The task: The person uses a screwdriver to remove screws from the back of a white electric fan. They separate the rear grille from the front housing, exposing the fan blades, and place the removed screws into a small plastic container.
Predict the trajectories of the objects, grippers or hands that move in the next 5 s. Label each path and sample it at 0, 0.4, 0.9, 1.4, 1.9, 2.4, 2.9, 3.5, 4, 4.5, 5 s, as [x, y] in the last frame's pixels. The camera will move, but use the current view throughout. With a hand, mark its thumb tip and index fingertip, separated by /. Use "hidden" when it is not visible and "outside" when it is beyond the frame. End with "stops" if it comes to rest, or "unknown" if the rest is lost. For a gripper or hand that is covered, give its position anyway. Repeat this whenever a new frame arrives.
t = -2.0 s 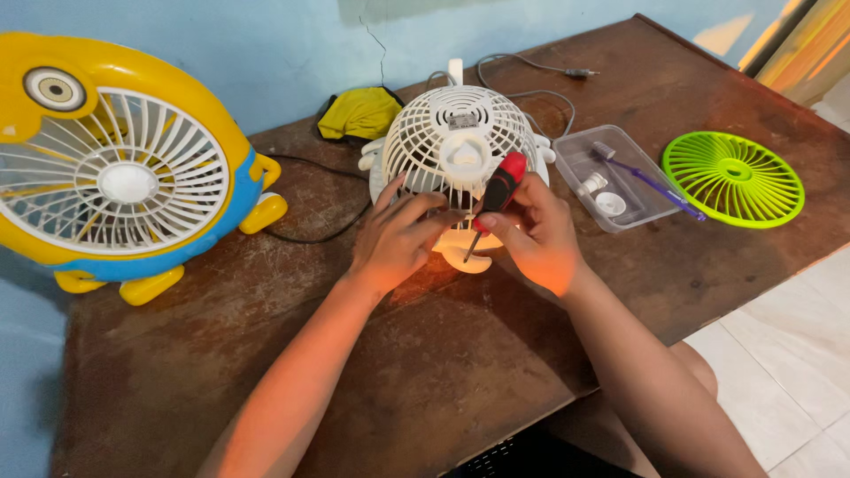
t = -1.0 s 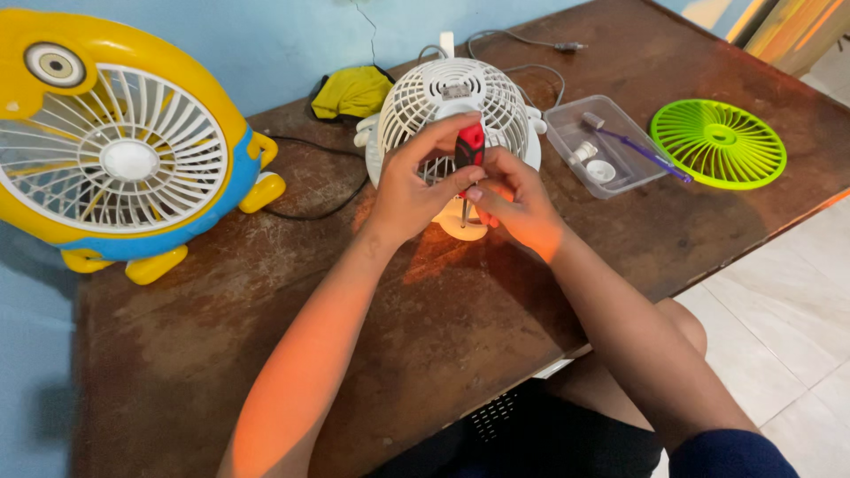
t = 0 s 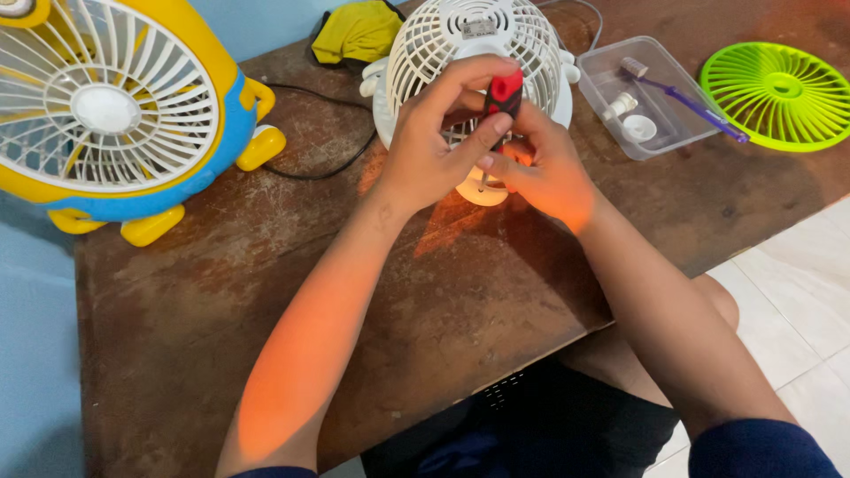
left hand: [506, 125]/[508, 72] [497, 118]/[496, 66] [489, 111]/[497, 73] [491, 104]/[505, 67] [512, 110]/[533, 62] [506, 115]/[520, 60] [496, 109]/[509, 64] [506, 96]/[511, 58] [516, 106]/[530, 66] [514, 109]/[524, 70] [526, 125]/[548, 64]
right hand: [494, 158]/[496, 119] [498, 141]/[496, 140] [496, 149]/[494, 147] [493, 147]/[492, 144] [495, 144]/[504, 144] [482, 157]/[513, 148] [488, 151]/[491, 142] [491, 148]/[491, 148] [508, 153]/[491, 134] [504, 148]/[491, 133] [493, 154]/[504, 152]

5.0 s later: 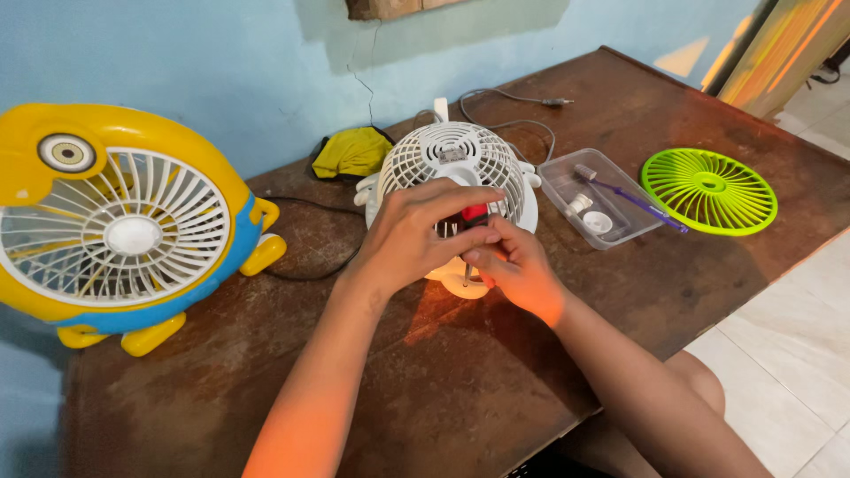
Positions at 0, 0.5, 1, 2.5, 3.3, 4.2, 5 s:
left hand: [488, 234]/[498, 190] [483, 223]/[489, 198] [475, 228]/[482, 189] [475, 224]/[462, 203] [473, 237]/[466, 204] [487, 230]/[469, 199] [473, 222]/[487, 197]

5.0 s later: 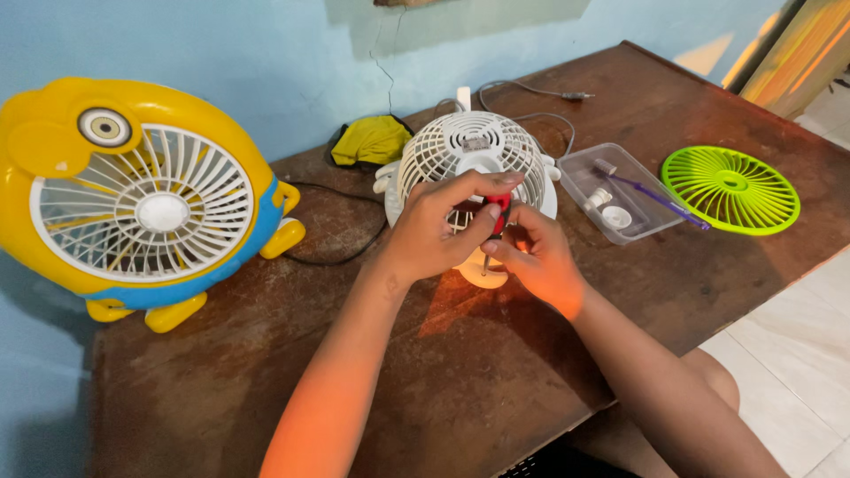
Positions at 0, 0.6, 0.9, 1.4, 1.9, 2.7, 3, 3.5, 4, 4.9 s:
left hand: [492, 212]/[508, 187] [512, 236]/[519, 197] [514, 227]/[515, 198] [507, 221]/[512, 183] [503, 212]/[509, 179] [503, 218]/[499, 190] [490, 216]/[504, 183] [488, 217]/[500, 188] [478, 211]/[498, 188] [489, 217]/[501, 189]
right hand: [489, 242]/[491, 230] [494, 251]/[484, 236] [492, 252]/[491, 225] [489, 243]/[499, 235] [489, 242]/[490, 227] [486, 247]/[489, 228] [484, 245]/[483, 238] [479, 257]/[486, 233] [485, 252]/[491, 233] [480, 257]/[486, 237]

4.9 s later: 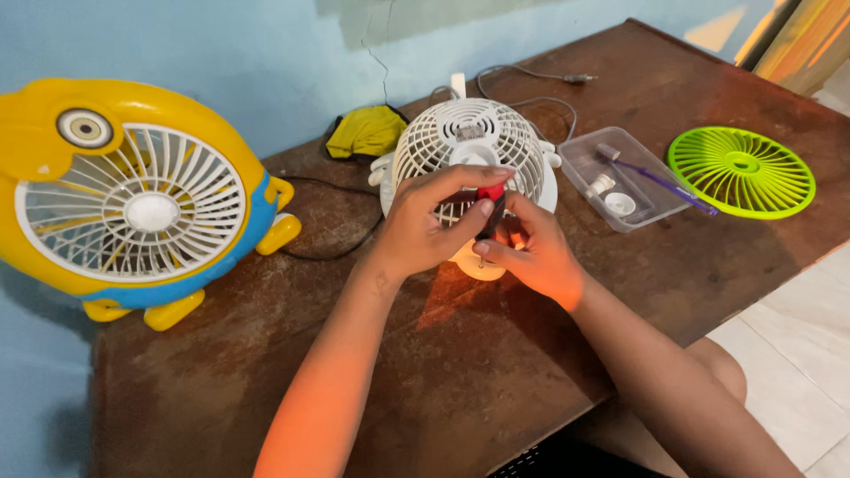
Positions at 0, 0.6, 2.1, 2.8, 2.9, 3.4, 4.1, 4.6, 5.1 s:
red and black screwdriver: [487, 212] [488, 214] [424, 193] [483, 202] [479, 207] [480, 212] [490, 212] [491, 207] [488, 214]
white electric fan: [467, 170] [467, 170] [490, 173] [533, 195] [529, 196] [506, 193] stops
left hand: [488, 208]/[499, 179] [503, 218]/[500, 185] [437, 184]/[427, 126] [492, 206]/[486, 150] [494, 209]/[488, 152] [492, 213]/[490, 161] [506, 217]/[503, 177] [483, 218]/[494, 167] [498, 216]/[490, 178]
right hand: [482, 249]/[488, 228] [479, 235]/[493, 229] [510, 254]/[500, 235] [594, 258]/[587, 235] [569, 255]/[564, 237] [507, 262]/[503, 249] [480, 245]/[498, 237] [483, 242]/[493, 242] [479, 247]/[494, 224]

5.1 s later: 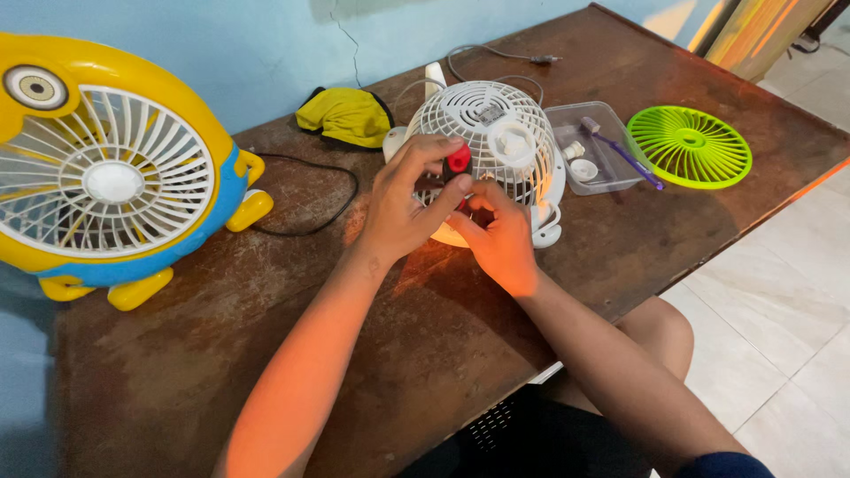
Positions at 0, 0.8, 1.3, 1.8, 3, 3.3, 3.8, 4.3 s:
left hand: [467, 178]/[459, 139] [449, 175]/[449, 136] [464, 184]/[453, 143] [467, 186]/[456, 135] [439, 173]/[449, 140] [470, 181]/[464, 144] [465, 181]/[461, 136] [460, 180]/[452, 146]
right hand: [449, 214]/[463, 191] [452, 198]/[451, 186] stops

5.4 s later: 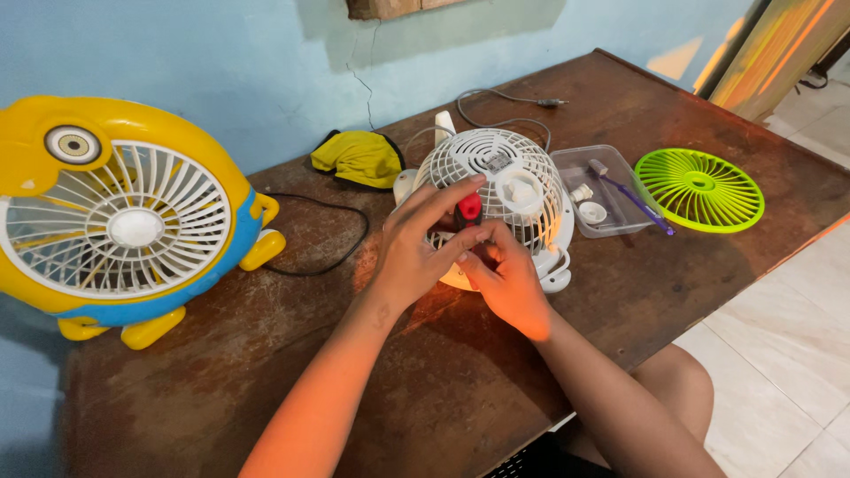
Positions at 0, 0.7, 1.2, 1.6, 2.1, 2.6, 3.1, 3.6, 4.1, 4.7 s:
left hand: [484, 234]/[478, 180] [467, 229]/[478, 193] [461, 225]/[480, 189] [480, 232]/[474, 193] [468, 223]/[475, 192] [467, 227]/[471, 198] [470, 228]/[485, 192] [463, 224]/[468, 193] [468, 218]/[472, 185] [484, 226]/[485, 193]
right hand: [464, 254]/[471, 242] [472, 248]/[462, 246] [469, 248]/[460, 233] [466, 251]/[465, 239] [476, 244]/[464, 233] [479, 243]/[469, 252] [472, 248]/[481, 237] [472, 248]/[477, 186] [468, 245]/[480, 188] [466, 247]/[487, 188]

